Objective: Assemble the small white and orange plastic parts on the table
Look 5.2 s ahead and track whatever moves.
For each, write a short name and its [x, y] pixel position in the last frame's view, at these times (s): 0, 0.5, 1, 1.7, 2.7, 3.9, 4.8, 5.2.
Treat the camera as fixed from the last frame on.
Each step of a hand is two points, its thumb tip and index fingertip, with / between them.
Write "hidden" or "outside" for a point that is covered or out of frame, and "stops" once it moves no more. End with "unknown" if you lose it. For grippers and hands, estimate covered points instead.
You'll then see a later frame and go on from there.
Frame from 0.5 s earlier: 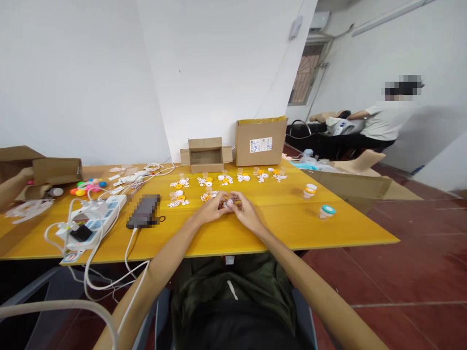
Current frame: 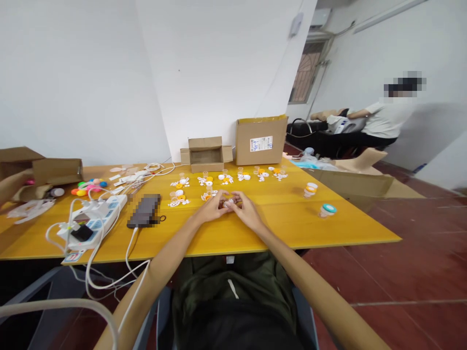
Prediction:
small clear plastic cup: [229, 197] [229, 197] [229, 197] [249, 195] [243, 190] stops
left hand: [233, 209]/[231, 198] [231, 209]/[231, 198] [231, 208]/[230, 197] [228, 212]/[230, 205] stops
right hand: [226, 203]/[227, 196] [226, 204]/[226, 196] [227, 205]/[226, 195] [241, 197]/[242, 191] [233, 202]/[233, 201] [228, 201]/[227, 203] [226, 207]/[225, 202] [226, 207]/[226, 203]

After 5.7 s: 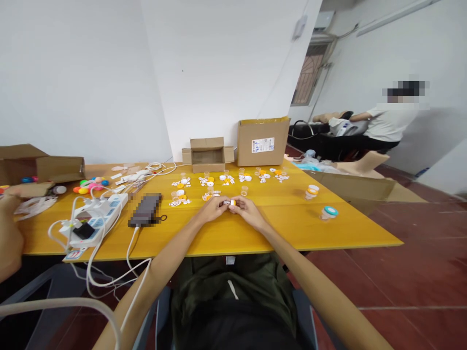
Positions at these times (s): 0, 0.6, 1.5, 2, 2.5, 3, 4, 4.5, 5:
small white plastic piece: [226, 202] [226, 202] [226, 202] [226, 202] [226, 203] [226, 202] [223, 194] stops
left hand: [228, 205]/[233, 208] [228, 206]/[230, 209] [229, 205]/[232, 206] [229, 205]/[232, 208] [228, 206]/[233, 208] [230, 203]/[233, 205] [226, 195]/[226, 193] stops
right hand: [227, 208]/[228, 205] [227, 207]/[228, 205] [227, 207]/[227, 205] [226, 207]/[225, 205] [226, 207]/[224, 206] [227, 207]/[226, 205] [241, 192]/[246, 186] [237, 186]/[240, 182] [222, 194]/[221, 198]

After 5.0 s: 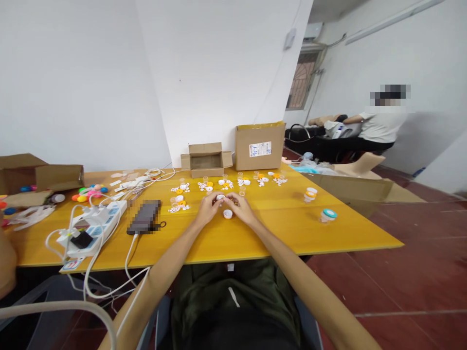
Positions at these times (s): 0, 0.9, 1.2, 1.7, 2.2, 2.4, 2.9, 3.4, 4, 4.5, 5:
small white plastic piece: [220, 197] [225, 198] [226, 198] [226, 199] [226, 199] [228, 200] hidden hidden [230, 194] stops
left hand: [223, 199]/[227, 197] [228, 200]/[229, 199] [230, 201]/[229, 201] [230, 201]/[229, 201] [228, 202]/[230, 200] [229, 202]/[232, 201] [235, 202]/[234, 205] unknown
right hand: [221, 199]/[221, 202] [225, 195]/[227, 205] [226, 195]/[227, 206] [227, 195]/[229, 206] [236, 188]/[237, 199] [240, 186]/[239, 196] [243, 186]/[243, 195] [238, 188]/[239, 195] [229, 194]/[229, 196] [229, 193]/[231, 202] [230, 192]/[233, 203]

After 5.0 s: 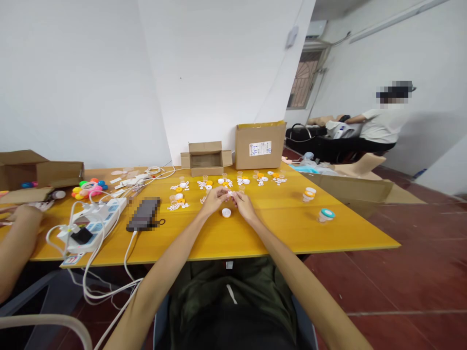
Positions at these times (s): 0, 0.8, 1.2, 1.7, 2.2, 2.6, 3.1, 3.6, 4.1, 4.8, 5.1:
small white plastic piece: [230, 193] [230, 193] [235, 190] [230, 193] [240, 196] [240, 196] [233, 195] [234, 196] [240, 197] stops
left hand: [232, 196]/[230, 194] [230, 196]/[232, 194] [229, 197]/[230, 196] [230, 197]/[230, 195] [228, 196]/[231, 197] [227, 198]/[232, 198] [229, 198]/[236, 197] [231, 200]/[237, 197] [236, 210]/[235, 210] [238, 217]/[240, 209] [238, 215]/[241, 207]
right hand: [229, 190]/[231, 201] [233, 188]/[233, 199] [235, 187]/[234, 195] [230, 190]/[229, 199] [240, 194]/[238, 197] [243, 197]/[239, 198] [230, 195]/[230, 195] [233, 197]/[233, 197] [241, 199]/[237, 199] stops

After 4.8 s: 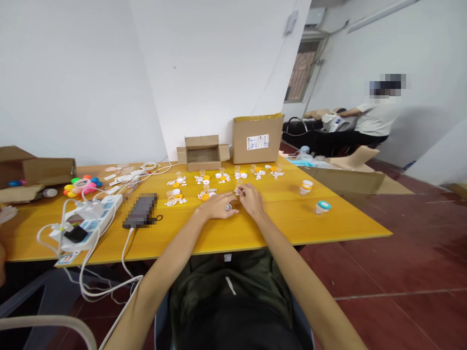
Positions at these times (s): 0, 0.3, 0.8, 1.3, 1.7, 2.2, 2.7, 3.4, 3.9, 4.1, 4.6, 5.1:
round white and orange plastic part: [228, 207] [230, 204] [230, 199] [228, 190] [230, 190] [229, 190] [231, 192] [239, 204] stops
left hand: [236, 211]/[237, 203] [236, 209]/[238, 201] [234, 202]/[238, 195] [232, 193]/[233, 185] [231, 194]/[232, 186] [232, 192]/[233, 186] [233, 190]/[234, 189] [232, 198]/[234, 200] [227, 197]/[234, 196] [233, 198]/[237, 200] [235, 201]/[238, 204] [234, 203]/[239, 207]
right hand: [237, 191]/[233, 192] [238, 190]/[234, 191] [234, 188]/[234, 191] [228, 190]/[230, 190] [230, 190]/[232, 190] [229, 190]/[232, 190] [229, 194]/[230, 190] [234, 204]/[233, 202] [232, 206]/[231, 200] [233, 205]/[232, 199] [233, 205]/[233, 200] [234, 206]/[233, 206]

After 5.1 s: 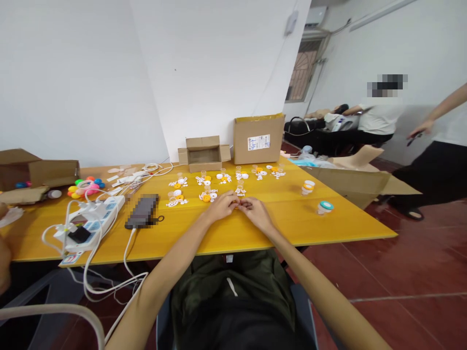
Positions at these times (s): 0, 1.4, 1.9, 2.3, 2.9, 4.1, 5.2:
round white and orange plastic part: [238, 205] [234, 202] [234, 200] stops
left hand: [235, 204]/[240, 207] [235, 204]/[236, 202] [235, 204]/[236, 198] [234, 204]/[236, 197] [233, 204]/[237, 195] [234, 204]/[237, 198] [236, 195]/[237, 193]
right hand: [235, 207]/[234, 207] [243, 199]/[242, 200] [235, 199]/[233, 202] [235, 201]/[231, 203] [234, 200]/[230, 203] [235, 200]/[229, 203] [236, 196]/[233, 197]

